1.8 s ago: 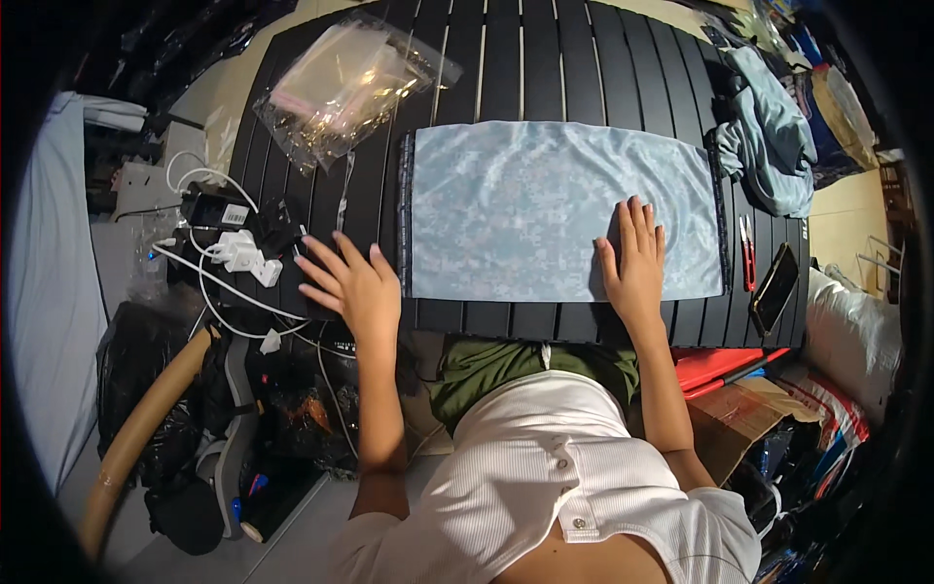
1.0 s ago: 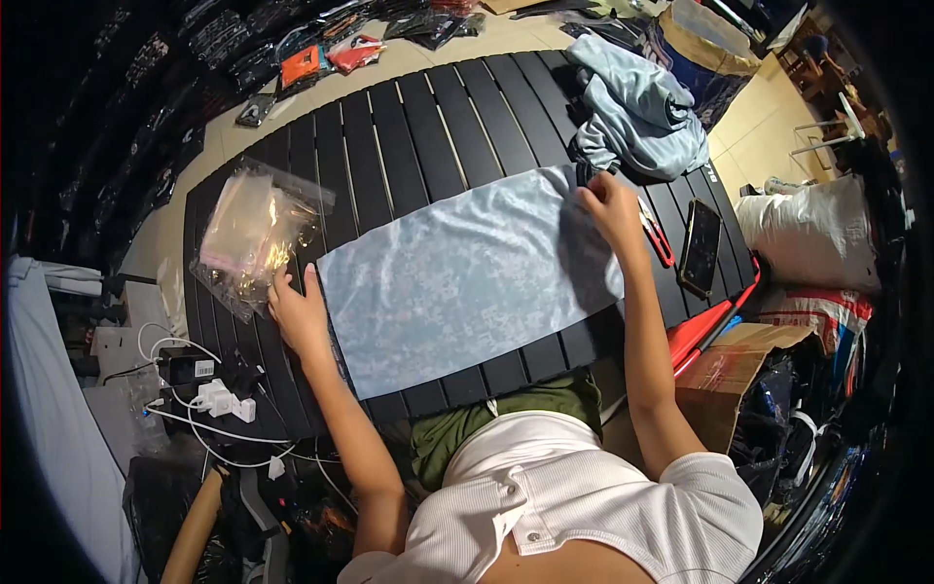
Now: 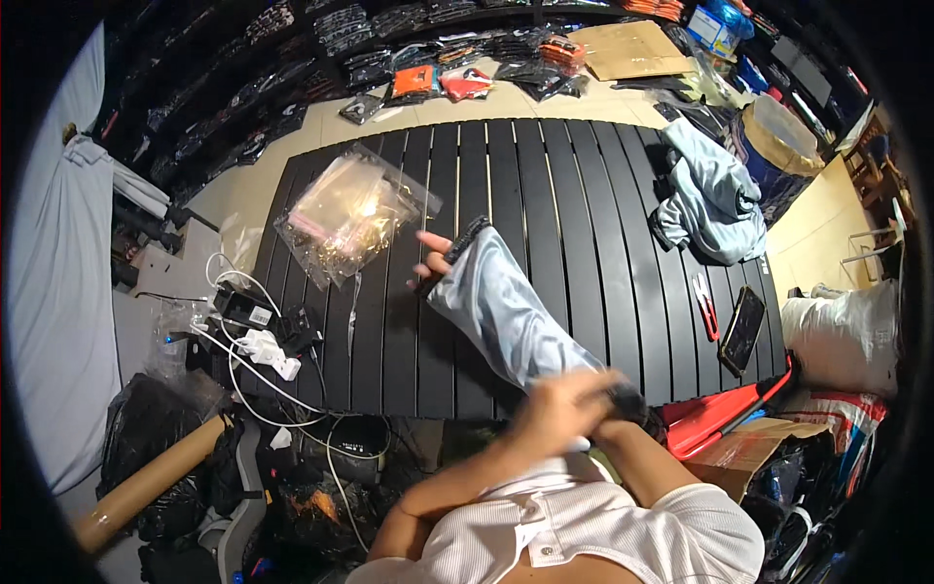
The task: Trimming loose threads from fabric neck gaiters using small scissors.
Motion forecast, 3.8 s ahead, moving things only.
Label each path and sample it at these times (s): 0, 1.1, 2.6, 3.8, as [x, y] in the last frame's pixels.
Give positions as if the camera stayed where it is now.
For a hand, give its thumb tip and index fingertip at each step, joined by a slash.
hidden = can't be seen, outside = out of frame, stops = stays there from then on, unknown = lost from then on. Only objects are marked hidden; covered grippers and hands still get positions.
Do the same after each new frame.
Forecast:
camouflage neck gaiter with pale blue lining: [518, 324] [505, 335] [518, 349] [501, 333]
left hand: [589, 403]/[607, 380] [424, 326]/[386, 306] [397, 357]/[372, 331] [404, 379]/[382, 316]
right hand: [454, 233]/[427, 244] [625, 300]/[622, 279] [650, 321]/[641, 288] [699, 288]/[718, 283]

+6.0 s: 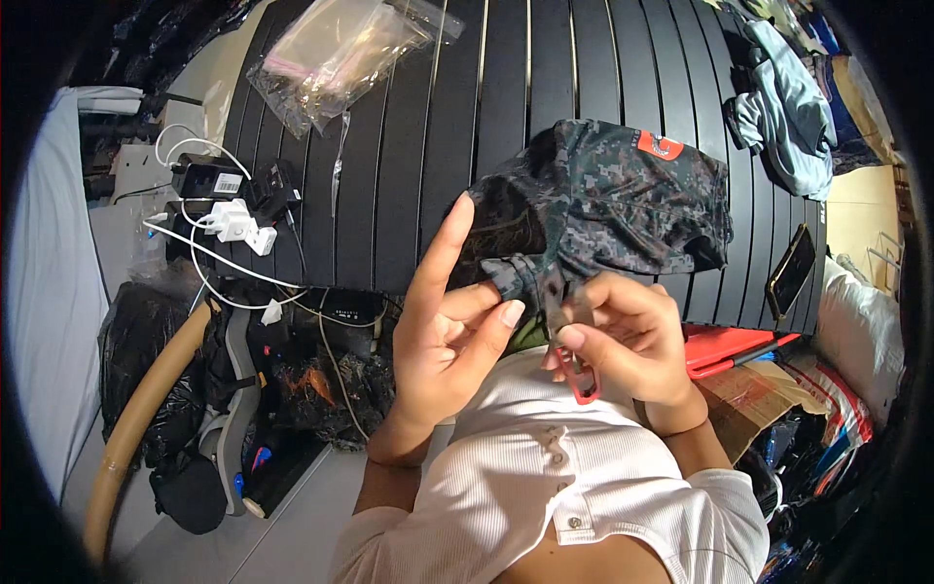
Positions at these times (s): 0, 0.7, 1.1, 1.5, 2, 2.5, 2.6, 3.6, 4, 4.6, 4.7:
small red thread snips: [572, 343] [565, 337] [559, 336] [633, 286] [579, 295] [578, 293] [579, 294] [620, 270] [584, 286] stops
left hand: [509, 303]/[437, 206] [513, 311]/[471, 222] [513, 310]/[510, 240] [517, 299]/[506, 230] [522, 305]/[493, 226] [524, 309]/[523, 290] [524, 309]/[522, 288] [505, 285]/[487, 233] [515, 277]/[509, 250] [518, 277]/[516, 259] [518, 279]/[516, 260]
right hand: [566, 334]/[571, 332] [557, 332]/[556, 330] [558, 326]/[563, 318] [611, 327]/[596, 240] [539, 316]/[585, 260] [544, 312]/[579, 265] [544, 312]/[579, 265] [583, 289]/[623, 240] [551, 307]/[592, 261] [555, 296]/[594, 256] [553, 297]/[592, 257]

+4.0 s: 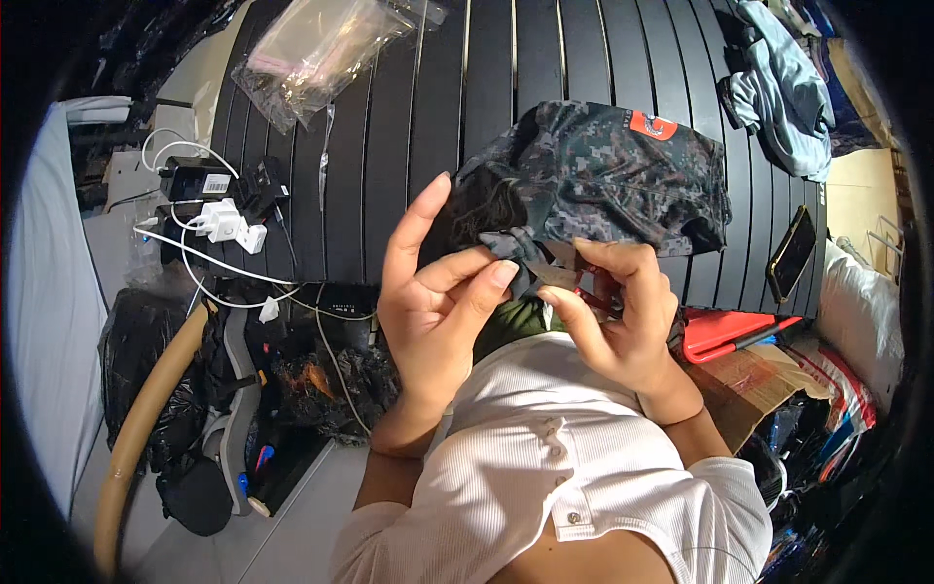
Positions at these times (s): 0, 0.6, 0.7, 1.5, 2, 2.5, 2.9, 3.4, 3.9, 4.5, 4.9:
camouflage neck gaiter with pale blue lining: [587, 182] [588, 182] [588, 181] [590, 182] [590, 183] [581, 179] [590, 184] [588, 184] [589, 183] [590, 208] [600, 193]
small red thread snips: [575, 273] [573, 267] [574, 266] [572, 268] [588, 282] [598, 267] [591, 282] [587, 280] [581, 285] [673, 249] [687, 210]
left hand: [503, 265]/[496, 237] [506, 265]/[504, 246] [506, 267]/[504, 248] [500, 269]/[501, 253] [494, 266]/[496, 239] [522, 279]/[519, 195] [529, 279]/[537, 201] [537, 275]/[542, 199] [533, 276]/[543, 207] [521, 278]/[527, 199] [497, 265]/[520, 234]
right hand: [542, 295]/[583, 246] [545, 283]/[585, 241] [544, 285]/[583, 242] [543, 284]/[578, 243] [564, 310]/[597, 253] [595, 309]/[607, 231] [604, 313]/[609, 252] [602, 308]/[605, 251] [602, 308]/[604, 255] [647, 297]/[672, 210] [676, 227]/[689, 179]

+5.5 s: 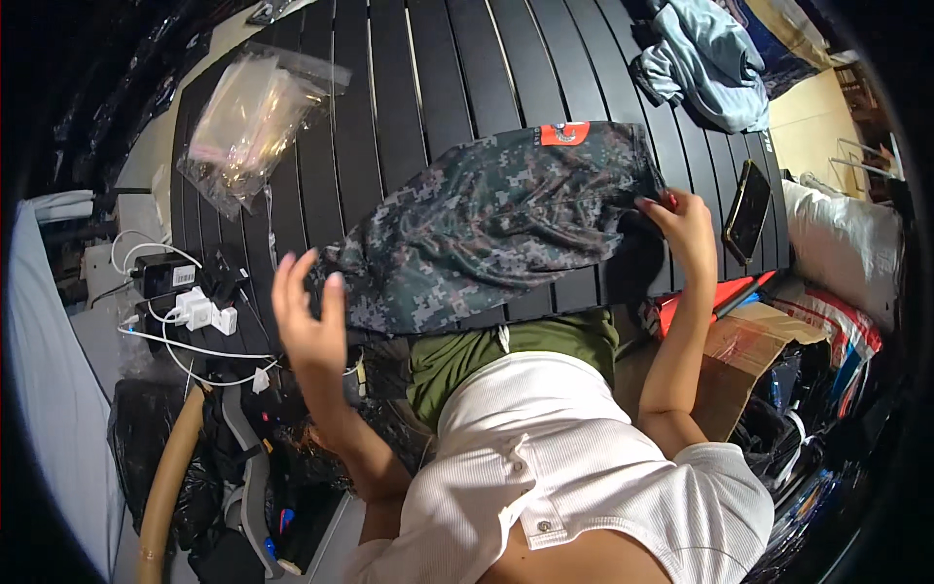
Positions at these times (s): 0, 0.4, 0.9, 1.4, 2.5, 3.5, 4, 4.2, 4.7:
camouflage neck gaiter with pale blue lining: [489, 226] [473, 272] [478, 276] [480, 270] [458, 248] stops
small red thread snips: [667, 200] [660, 220] [631, 224] [642, 150] [577, 300] [592, 297] [579, 290] stops
left hand: [333, 278]/[315, 255] [585, 167]/[609, 177] [540, 250]/[541, 261] [492, 239]/[505, 246] [525, 293]/[524, 281] [524, 279]/[534, 270] stops
right hand: [647, 199]/[664, 215] [617, 253]/[628, 235] [593, 265]/[589, 256] [630, 171]/[605, 152] [534, 321]/[588, 293] [549, 321]/[602, 297] [547, 313]/[595, 292] stops

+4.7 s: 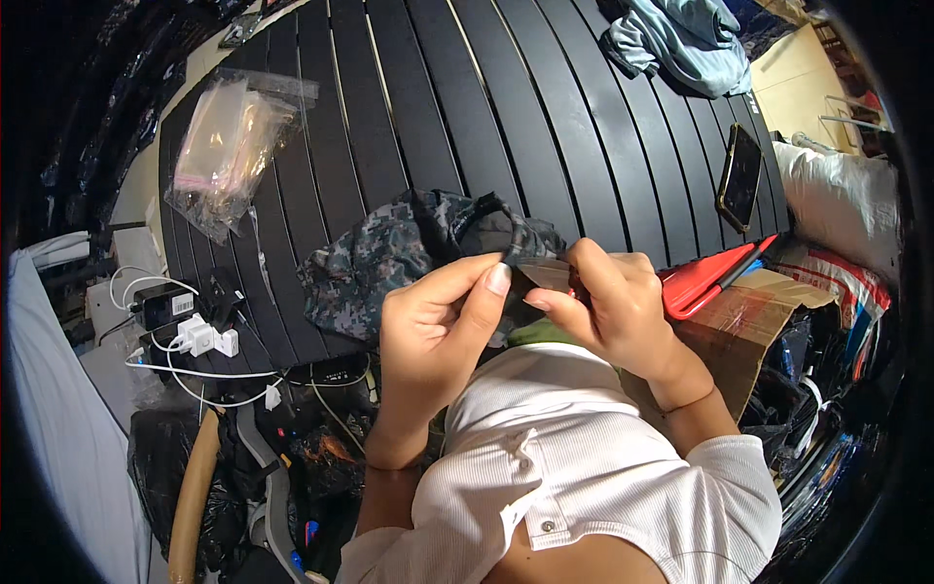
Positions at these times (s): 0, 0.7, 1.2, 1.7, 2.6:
small red thread snips: [555, 277] [554, 271] [550, 270] [595, 243] [658, 158]
left hand: [498, 276]/[504, 256] [506, 284]/[509, 257] [499, 283]/[502, 260] [498, 276]/[503, 249] [422, 341]/[403, 319]
right hand: [529, 302]/[580, 279] [524, 302]/[582, 281] [524, 296]/[587, 278] [555, 274]/[603, 255] [647, 168]/[663, 151]

